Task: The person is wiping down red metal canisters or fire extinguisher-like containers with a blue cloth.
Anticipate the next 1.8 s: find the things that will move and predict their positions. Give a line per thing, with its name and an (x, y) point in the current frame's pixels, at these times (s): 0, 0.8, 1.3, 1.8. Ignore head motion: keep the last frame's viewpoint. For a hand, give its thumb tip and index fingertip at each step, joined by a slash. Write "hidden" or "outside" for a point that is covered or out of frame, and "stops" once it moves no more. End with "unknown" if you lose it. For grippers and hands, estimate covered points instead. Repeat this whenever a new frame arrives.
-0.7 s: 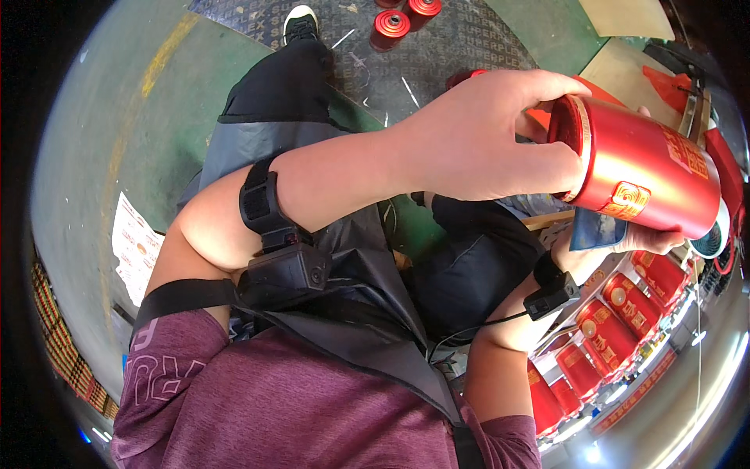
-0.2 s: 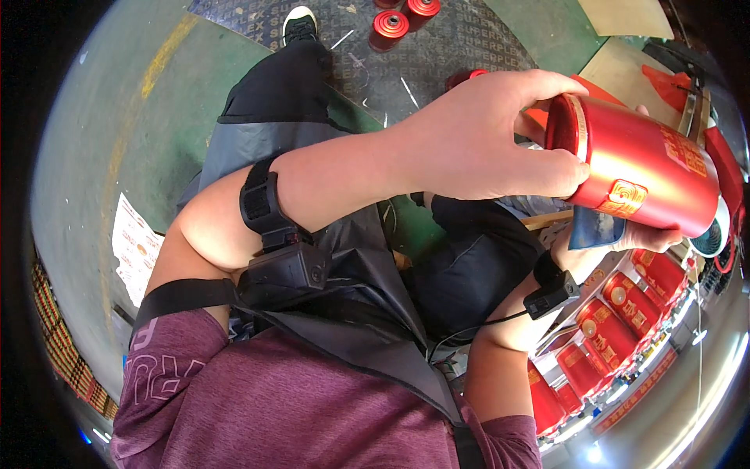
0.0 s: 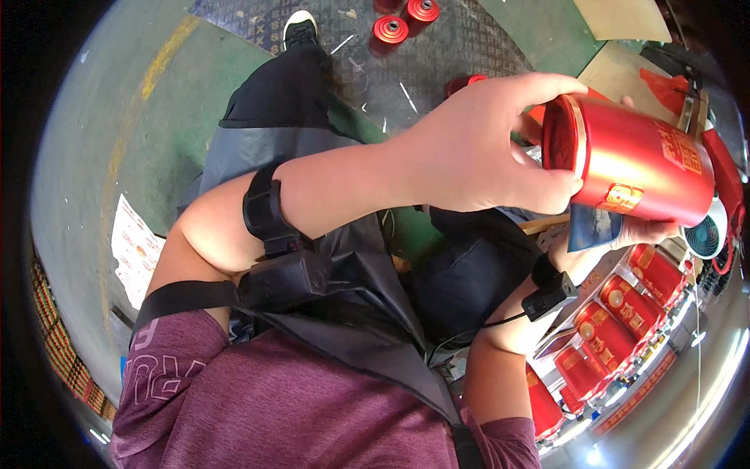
left hand: (573, 192)/(584, 105) (569, 196)/(605, 94) (573, 204)/(593, 101) (560, 186)/(583, 73)
right hand: (680, 244)/(654, 133) (665, 272)/(665, 164) (673, 252)/(657, 142) (684, 235)/(663, 154)

